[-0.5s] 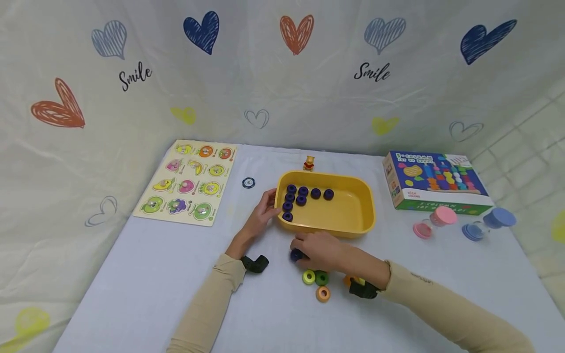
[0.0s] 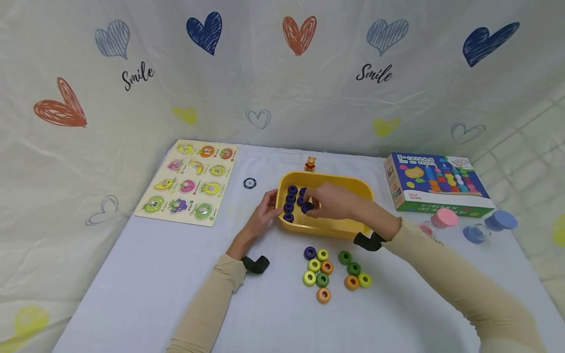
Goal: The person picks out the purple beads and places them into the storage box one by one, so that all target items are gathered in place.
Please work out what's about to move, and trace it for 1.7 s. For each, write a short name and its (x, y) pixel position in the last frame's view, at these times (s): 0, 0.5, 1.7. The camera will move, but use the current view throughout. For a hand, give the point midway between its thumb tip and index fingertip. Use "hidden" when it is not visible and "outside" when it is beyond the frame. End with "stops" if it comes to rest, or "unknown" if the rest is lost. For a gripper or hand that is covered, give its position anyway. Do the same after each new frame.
right hand: (313, 213) (307, 212) (313, 259)

